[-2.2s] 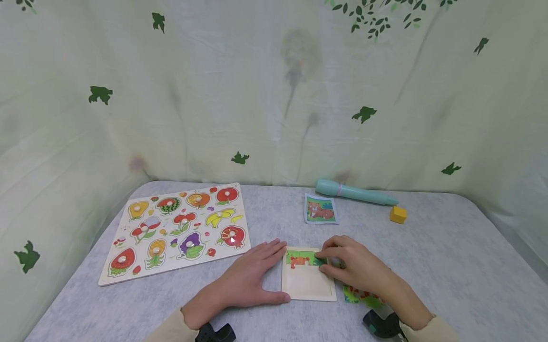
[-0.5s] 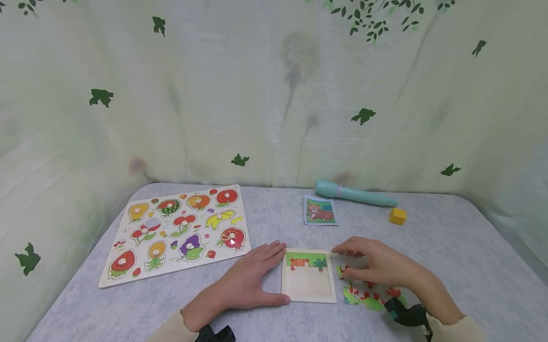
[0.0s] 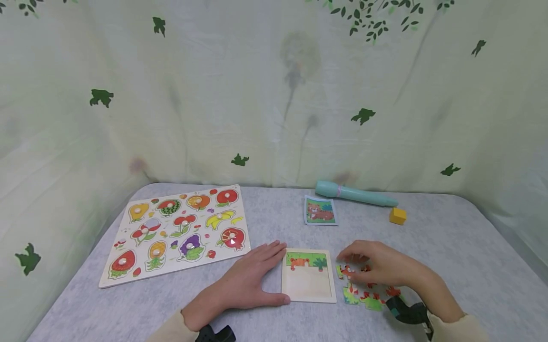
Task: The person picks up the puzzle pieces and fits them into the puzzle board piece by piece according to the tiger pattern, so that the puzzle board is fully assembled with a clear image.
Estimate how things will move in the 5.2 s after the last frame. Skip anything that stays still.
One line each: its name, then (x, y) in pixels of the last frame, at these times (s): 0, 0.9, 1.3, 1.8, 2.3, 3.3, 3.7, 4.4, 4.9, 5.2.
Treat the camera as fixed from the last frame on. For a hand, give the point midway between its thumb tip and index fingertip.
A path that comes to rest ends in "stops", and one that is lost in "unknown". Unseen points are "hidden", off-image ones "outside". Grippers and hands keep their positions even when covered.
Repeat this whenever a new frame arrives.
puzzle piece with tiger cheek and green edge: (345, 272) (345, 271) (345, 271) (344, 267) (336, 264) (319, 264) (313, 265) (301, 268) (296, 271) (295, 271)
right hand: (334, 269) (333, 273) (333, 271) (332, 268) (326, 265) (309, 265) (302, 266) (292, 269) (287, 270) (286, 272)

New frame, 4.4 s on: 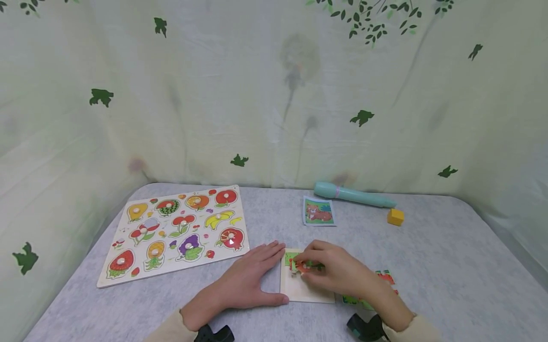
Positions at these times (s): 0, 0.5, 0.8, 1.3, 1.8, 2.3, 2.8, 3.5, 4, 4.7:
right hand: (291, 269) (286, 271) (285, 272) (285, 273) (285, 274) (284, 274) (284, 274) (295, 269) (312, 270) (336, 271)

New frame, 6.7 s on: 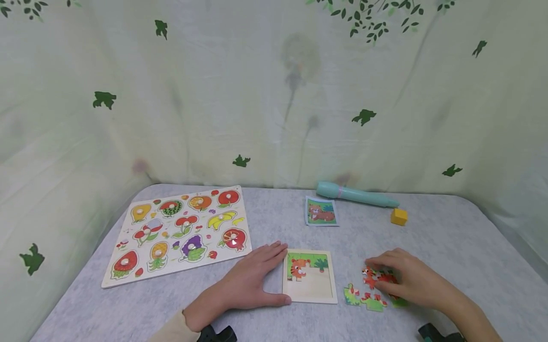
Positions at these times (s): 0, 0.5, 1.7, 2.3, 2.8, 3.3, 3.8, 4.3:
orange puzzle piece with tiger face and chest: (370, 276) (370, 276) (369, 276) (364, 271) (355, 266) (344, 262) (332, 262) (325, 266)
right hand: (360, 275) (359, 276) (357, 274) (354, 269) (346, 266) (336, 262) (326, 262) (316, 265)

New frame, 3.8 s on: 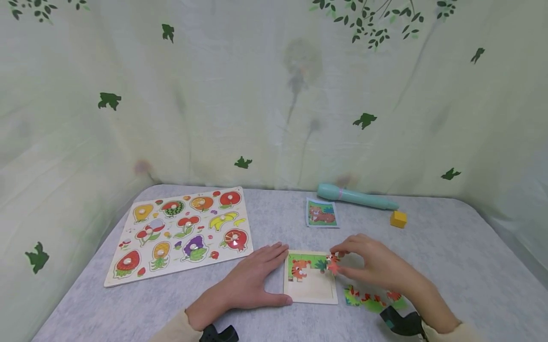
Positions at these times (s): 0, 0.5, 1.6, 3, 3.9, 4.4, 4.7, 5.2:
orange puzzle piece with tiger face and chest: (333, 263) (325, 266) (311, 275) stops
right hand: (326, 263) (317, 266) (303, 274) (301, 278) (303, 276) (312, 272) (320, 271) (332, 270)

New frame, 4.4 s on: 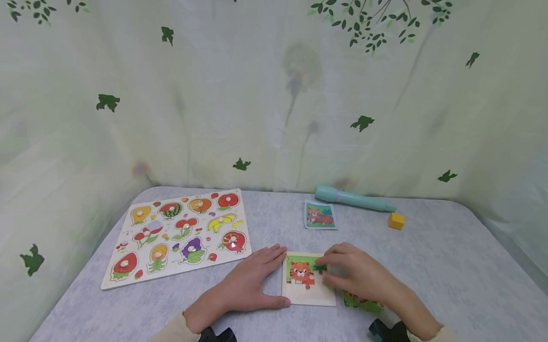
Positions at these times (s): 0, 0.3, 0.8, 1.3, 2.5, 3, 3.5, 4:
right hand: (310, 273) (318, 272) (330, 272) (343, 274) (371, 272) (374, 279) stops

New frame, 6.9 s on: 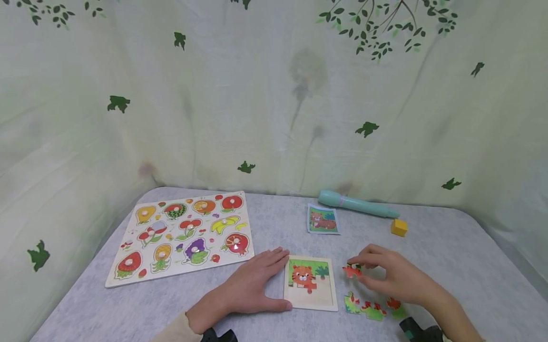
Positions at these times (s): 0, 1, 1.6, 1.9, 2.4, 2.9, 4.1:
orange puzzle piece with striped tiger back: (353, 271) (331, 277) (325, 281) stops
right hand: (344, 272) (323, 280) (316, 284) (315, 285) (314, 286) (314, 285) (332, 286)

